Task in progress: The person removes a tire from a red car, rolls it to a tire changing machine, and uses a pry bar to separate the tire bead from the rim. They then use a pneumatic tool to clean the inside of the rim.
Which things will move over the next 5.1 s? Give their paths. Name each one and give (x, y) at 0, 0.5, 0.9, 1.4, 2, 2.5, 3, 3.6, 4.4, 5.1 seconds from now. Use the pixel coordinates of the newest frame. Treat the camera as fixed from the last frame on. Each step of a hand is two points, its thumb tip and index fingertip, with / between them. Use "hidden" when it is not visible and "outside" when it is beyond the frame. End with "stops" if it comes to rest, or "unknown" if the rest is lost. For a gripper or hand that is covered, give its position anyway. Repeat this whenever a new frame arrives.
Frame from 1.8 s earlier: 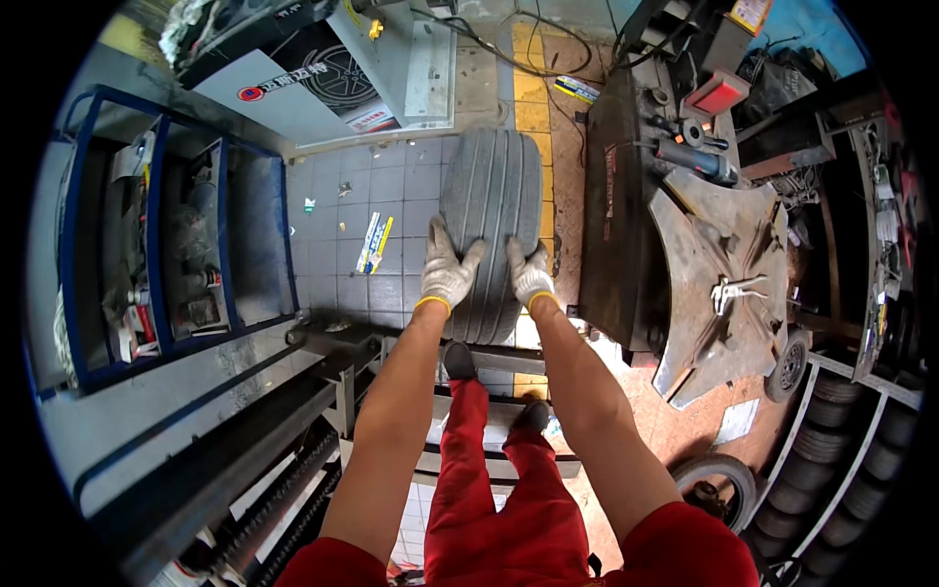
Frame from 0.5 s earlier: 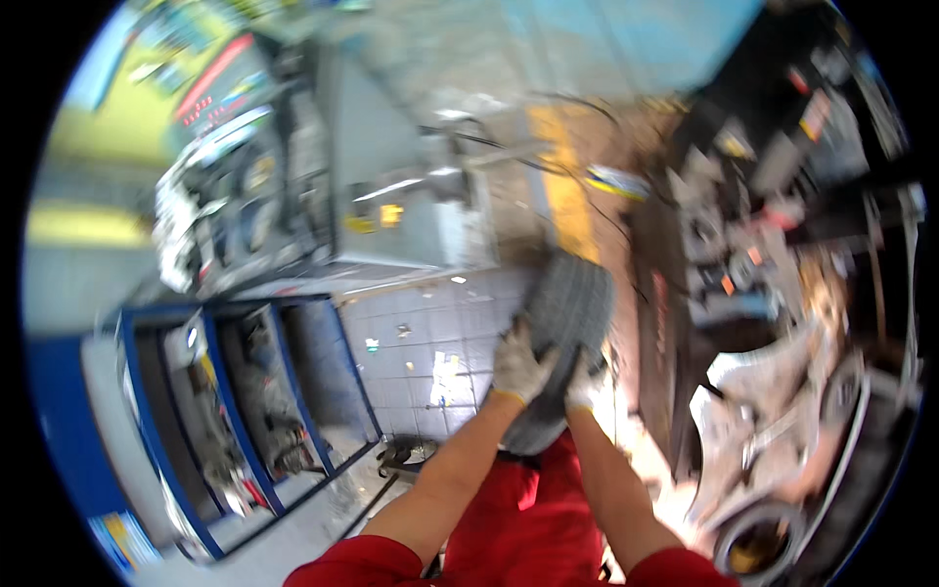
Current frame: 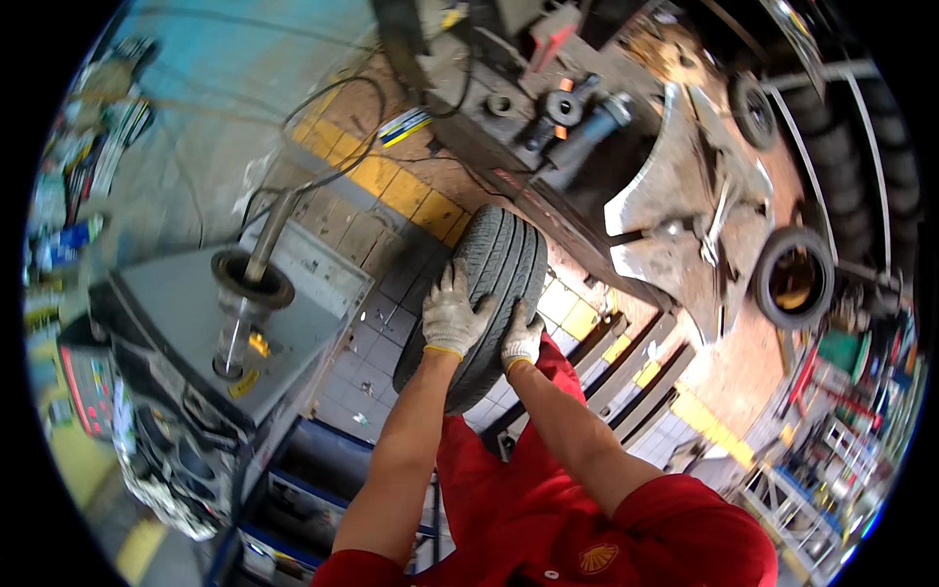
car wheel with tire: (472, 305) (473, 305) (510, 271) (539, 274) stops
metal wheel weight pliers: (716, 227) (716, 227) (716, 227) (716, 227) (715, 213) (721, 296) (554, 492) (543, 438) (538, 403) (549, 362)
left hand: (493, 299)/(458, 259) (558, 318)/(567, 283) (548, 302)/(558, 268) (563, 306)/(572, 267) (364, 407)/(349, 384) (452, 383)/(442, 340) (522, 455)/(525, 455) (534, 423)/(521, 417) (537, 382)/(533, 379) (546, 356)/(527, 357)
right hand: (523, 302)/(532, 310) (555, 346)/(532, 345) (585, 337)/(561, 331) (643, 337)/(641, 330) (702, 227)/(698, 226) (689, 312)/(678, 299) (561, 481)/(544, 465) (518, 456)/(493, 449) (534, 409)/(514, 399) (518, 401)/(517, 400)

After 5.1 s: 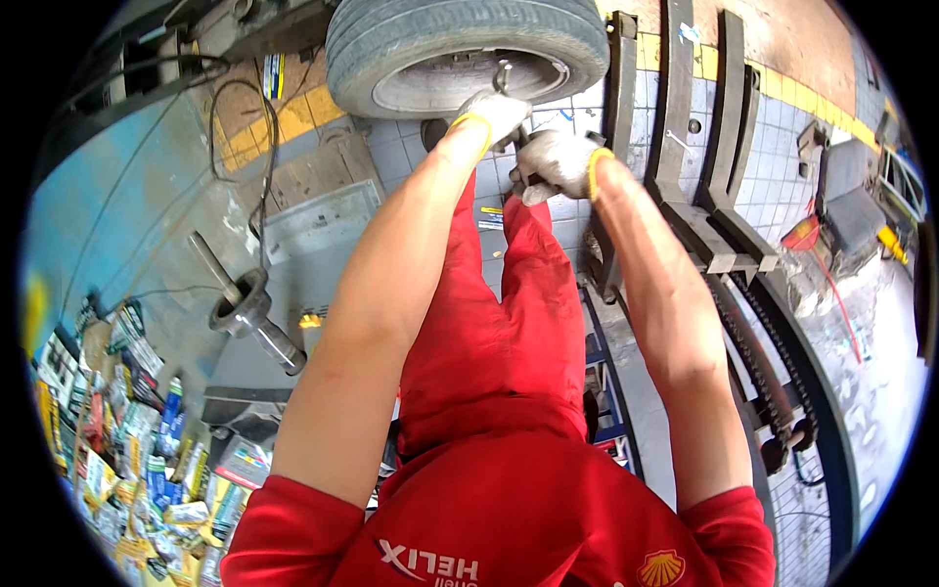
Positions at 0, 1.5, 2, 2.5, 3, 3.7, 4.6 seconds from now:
metal wheel weight pliers: (514, 117) (510, 63) (515, 65) (512, 87) (516, 145) (542, 244) (521, 158)
left hand: (519, 111)/(506, 128) (490, 50)/(526, 45) (498, 42)/(522, 44) (515, 62)/(541, 67) (528, 119)/(542, 136) (540, 183)/(546, 179) (497, 13)/(504, 3)
right hand: (522, 185)/(522, 184) (527, 3)/(510, 68) (535, 20)/(513, 72) (537, 73)/(518, 87) (532, 197)/(540, 175) (542, 291)/(534, 284) (519, 185)/(496, 172)

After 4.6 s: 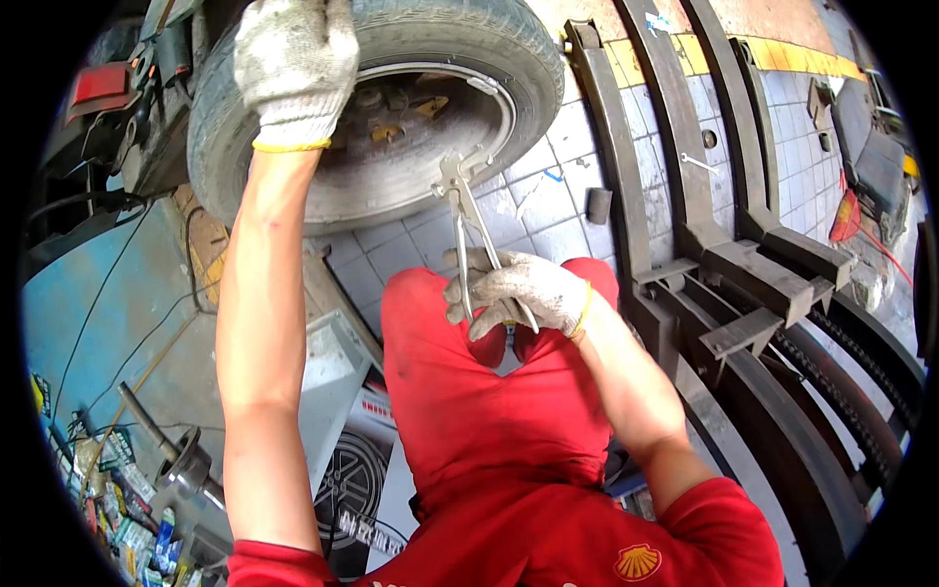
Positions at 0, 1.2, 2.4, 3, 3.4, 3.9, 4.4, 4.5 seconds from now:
car wheel with tire: (384, 114) (385, 105) (379, 93) (377, 112) (381, 102) (387, 99) (391, 101) (382, 109)
metal wheel weight pliers: (472, 235) outside outside (549, 173) (529, 174) (522, 132) (512, 131) (512, 140)
left hand: outside (317, 91)/(313, 55) (258, 243)/(243, 228) (307, 46)/(274, 1) (316, 43)/outside (317, 43)/outside (327, 36)/outside (315, 48)/outside
right hand: (478, 283)/(450, 266) outside outside (511, 183)/(495, 164) (517, 206)/(507, 195) (502, 172)/(495, 151) (487, 169)/(489, 134) (491, 175)/(490, 139)

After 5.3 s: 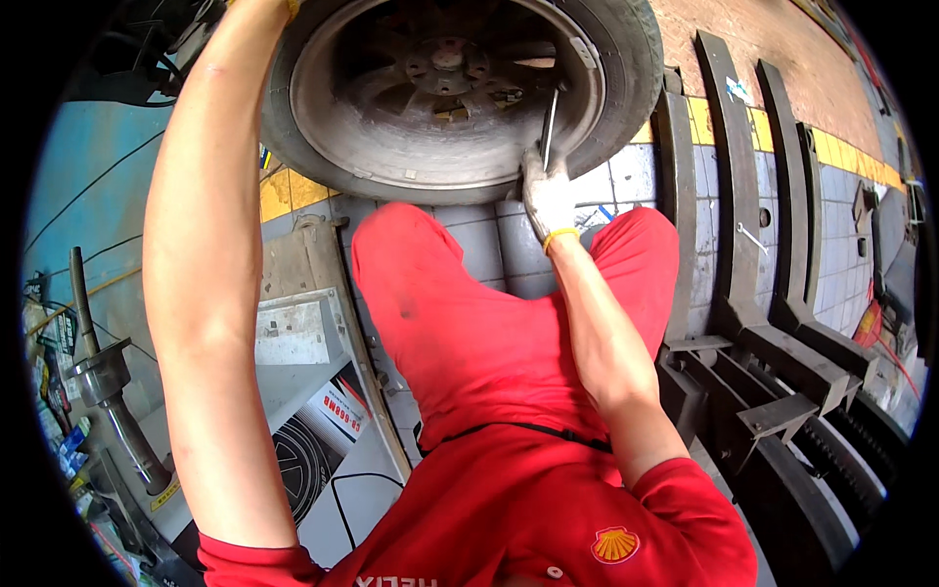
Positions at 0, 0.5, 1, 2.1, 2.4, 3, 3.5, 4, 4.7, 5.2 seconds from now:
car wheel with tire: (458, 76) (431, 81) (431, 67) (434, 63) (442, 58) (437, 68) (457, 66) (448, 68) (438, 65) (431, 65)
metal wheel weight pliers: (550, 125) (512, 133) (466, 153) (511, 142) (474, 156) (454, 157) (458, 161) (459, 168) (407, 164) (421, 159)
right hand: (523, 158)/(528, 161) (491, 173)/(496, 173) (474, 186)/(468, 191) (467, 178)/(472, 180) (470, 169)/(465, 179) (443, 177)/(434, 187) (459, 172)/(452, 184) (446, 175)/(433, 183) (413, 196)/(421, 197) (418, 196)/(428, 192)

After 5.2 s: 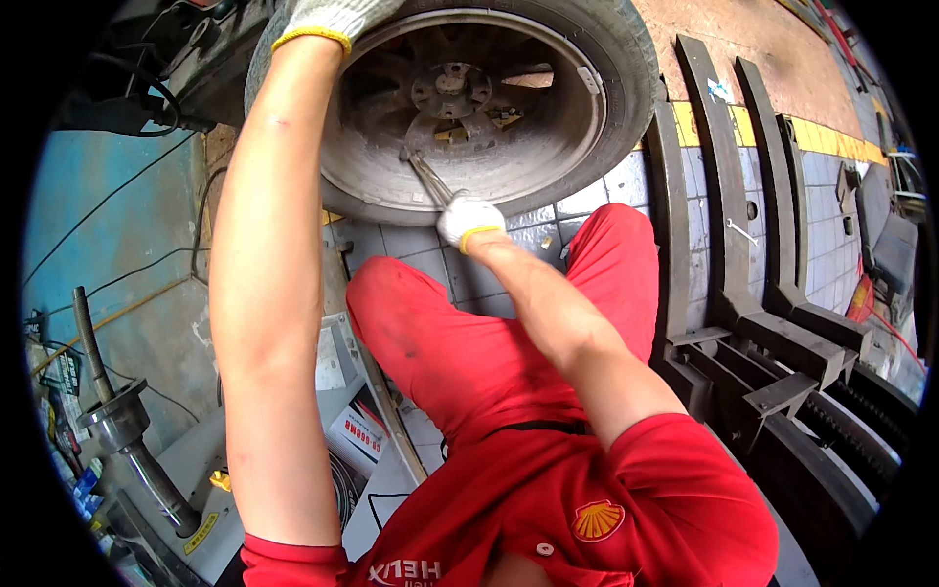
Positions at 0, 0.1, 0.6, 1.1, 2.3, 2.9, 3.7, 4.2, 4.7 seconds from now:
car wheel with tire: (458, 95) (457, 91) (451, 96) (458, 98) (455, 107) (453, 103) (451, 78) stops
metal wheel weight pliers: (430, 179) (403, 180) (445, 189) (436, 198) (445, 251) (437, 235) (595, 169) (611, 149) (607, 137)
left hand: outside outside outside outside outside outside outside (638, 170)/(607, 164) (633, 129)/(624, 138)
right hand: (429, 215)/(438, 211) (416, 212)/(422, 208) (456, 215)/(461, 212) (444, 228)/(458, 229) (447, 242)/(442, 259) (430, 254)/(426, 264) (571, 220)/(563, 199) (602, 203)/(588, 189) (641, 204)/(645, 143)

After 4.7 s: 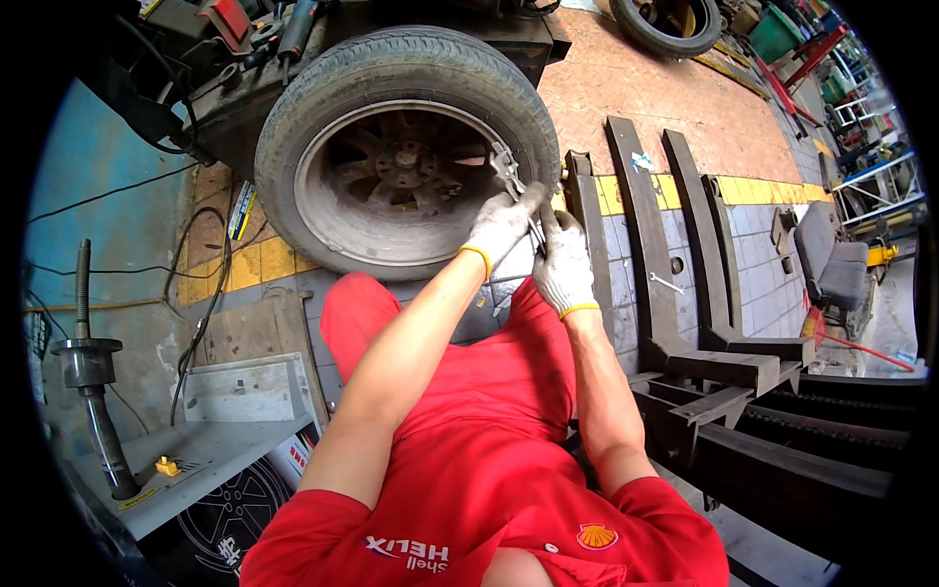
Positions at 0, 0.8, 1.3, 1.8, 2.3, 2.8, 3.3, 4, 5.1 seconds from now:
metal wheel weight pliers: (519, 197) (539, 181) (542, 179) (546, 174) (526, 188) (459, 288) (373, 327) (352, 315) (338, 292)
left hand: (538, 188)/(536, 199) (529, 163)/(547, 161) (530, 164)/(543, 162) (520, 154)/(549, 156) (518, 163)/(535, 178) (395, 240)/(441, 233) (315, 288)/(332, 286) (355, 378)/(357, 381) (335, 346)/(311, 300)
right hand: (549, 249)/(549, 199) (562, 218)/(575, 147) (585, 222)/(590, 149) (593, 211)/(582, 150) (542, 249)/(557, 185) (494, 357)/(500, 301) (403, 386)/(376, 361) (340, 308)/(342, 323) (325, 313)/(321, 299)

